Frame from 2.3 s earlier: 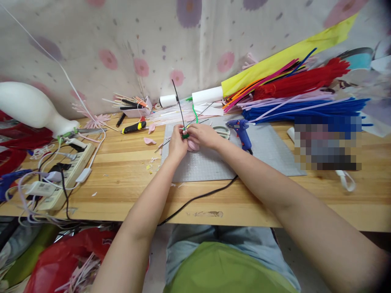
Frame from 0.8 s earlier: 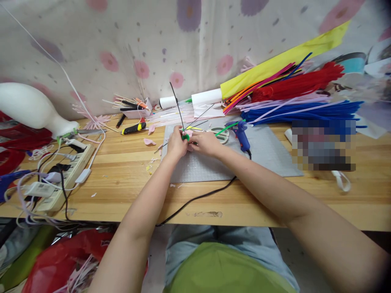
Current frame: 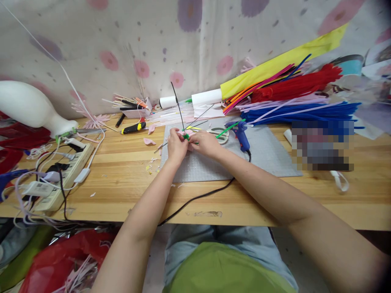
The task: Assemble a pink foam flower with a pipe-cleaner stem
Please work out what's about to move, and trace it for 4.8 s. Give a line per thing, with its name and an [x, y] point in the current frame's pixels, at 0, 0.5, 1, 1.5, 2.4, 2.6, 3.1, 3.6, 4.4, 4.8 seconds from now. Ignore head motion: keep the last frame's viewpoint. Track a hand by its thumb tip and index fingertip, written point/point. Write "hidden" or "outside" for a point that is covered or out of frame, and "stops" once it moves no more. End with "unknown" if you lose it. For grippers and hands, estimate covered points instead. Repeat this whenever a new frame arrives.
green pipe cleaner: [221, 133] [220, 133] [220, 133] [224, 130] [167, 133] [171, 133] [157, 127] [176, 111] [177, 119] [190, 133]
left hand: [185, 140]/[180, 131] [185, 143]/[182, 131] [189, 144]/[186, 131] [185, 140]/[181, 129] [182, 139]/[180, 128] [182, 138]/[181, 128] [178, 139]/[171, 132] [183, 136]/[175, 125] [181, 135]/[177, 132] [183, 131]/[183, 133]
right hand: [191, 144]/[189, 145] [191, 144]/[189, 145] [192, 144]/[189, 144] [190, 143]/[183, 138] [188, 139]/[187, 132] [188, 139]/[187, 131] [188, 139]/[190, 131] [188, 140]/[190, 130] [187, 135]/[175, 127] [187, 132]/[184, 128]

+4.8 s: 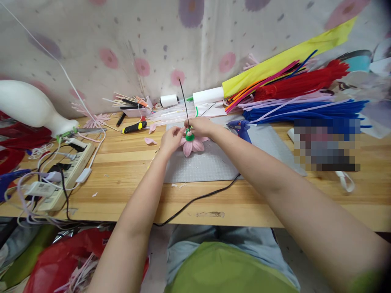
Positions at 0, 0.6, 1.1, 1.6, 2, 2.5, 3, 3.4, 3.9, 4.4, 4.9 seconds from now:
green pipe cleaner: [191, 133] [223, 129] [189, 137] [191, 139] [190, 137] [188, 139] [188, 139] [189, 140] [187, 139] [187, 138] [186, 141]
left hand: [185, 130]/[185, 133] [186, 132]/[187, 137] [183, 132]/[183, 134] [187, 140]/[188, 139] [183, 135]/[182, 136] [183, 134]/[181, 135] [185, 141]/[185, 139] [188, 140]/[187, 137] [183, 135]/[182, 135] [186, 135]/[183, 135] [187, 141]/[183, 141]
right hand: [188, 131]/[185, 128] [195, 133]/[190, 133] [192, 139]/[191, 141] [193, 140]/[192, 141] [193, 138]/[192, 138] [189, 139]/[190, 141] [192, 141]/[191, 140] [193, 140]/[192, 140] [193, 141]/[194, 142] [192, 140]/[192, 142] [192, 141]/[190, 141]

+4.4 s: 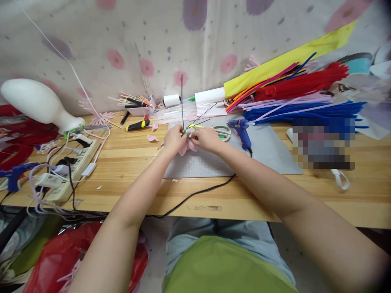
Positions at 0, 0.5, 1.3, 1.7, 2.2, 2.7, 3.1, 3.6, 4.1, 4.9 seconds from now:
left hand: [187, 132]/[184, 132] [188, 139]/[184, 139] [186, 130]/[183, 131] [183, 142]/[182, 139] [184, 134]/[183, 138] [186, 138]/[187, 139] [188, 136]/[186, 136] [189, 133]/[187, 135] [187, 138]/[188, 137] [186, 133]/[186, 134]

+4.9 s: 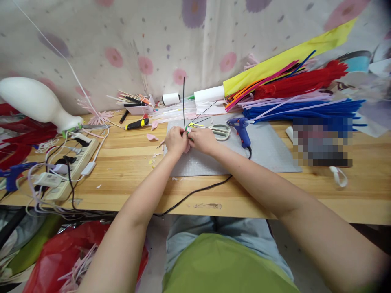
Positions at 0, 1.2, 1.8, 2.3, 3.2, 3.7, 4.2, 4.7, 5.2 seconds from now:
left hand: [185, 132]/[185, 133] [187, 133]/[185, 134] [186, 135]/[183, 138] [187, 134]/[184, 138] [180, 137]/[179, 134] [185, 140]/[185, 135] [186, 135]/[186, 135] stops
right hand: [188, 137]/[189, 138] [191, 138]/[193, 139] [192, 141]/[193, 141] [191, 142]/[191, 141] [192, 143]/[192, 145] [190, 142]/[191, 143] [196, 137]/[196, 138] stops

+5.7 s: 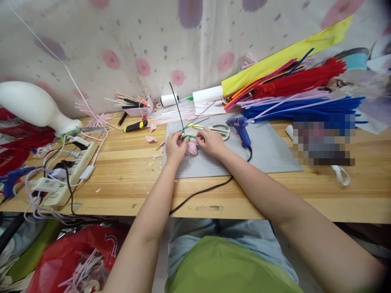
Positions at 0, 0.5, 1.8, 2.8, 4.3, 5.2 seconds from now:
left hand: [185, 139]/[184, 135] [187, 140]/[185, 138] [185, 139]/[186, 130] [184, 130]/[177, 126] [179, 144]/[177, 131] [195, 142]/[184, 129]
right hand: [197, 138]/[197, 138] [195, 138]/[193, 136] [193, 145]/[193, 147] [189, 134]/[189, 135] [196, 135]/[193, 135] [190, 131]/[189, 132]

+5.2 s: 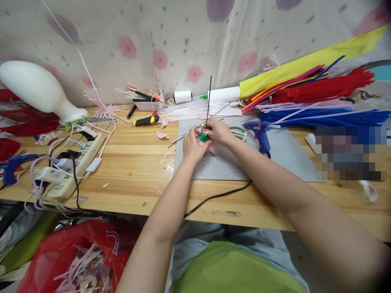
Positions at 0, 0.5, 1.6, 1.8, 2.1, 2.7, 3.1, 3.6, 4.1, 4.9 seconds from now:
green pipe cleaner: [204, 138] [206, 138] [208, 133] [208, 128] [203, 129] [204, 137] [204, 134] [205, 141] [216, 134] [213, 138]
left hand: [210, 142]/[200, 127] [205, 143]/[204, 130] [193, 135]/[193, 128] [200, 136]/[195, 129] [198, 137]/[199, 131] [199, 140]/[199, 134] [204, 138]/[196, 131] [200, 140]/[197, 139] [208, 144]/[207, 132] [206, 144]/[207, 139]
right hand: [204, 130]/[203, 131] [197, 132]/[195, 133] [216, 136]/[212, 136] [213, 126]/[209, 126] [200, 131]/[195, 127] [212, 143]/[211, 133] [209, 128]/[208, 124] [208, 149]/[207, 147] [222, 129]/[222, 130] [222, 133]/[225, 130]

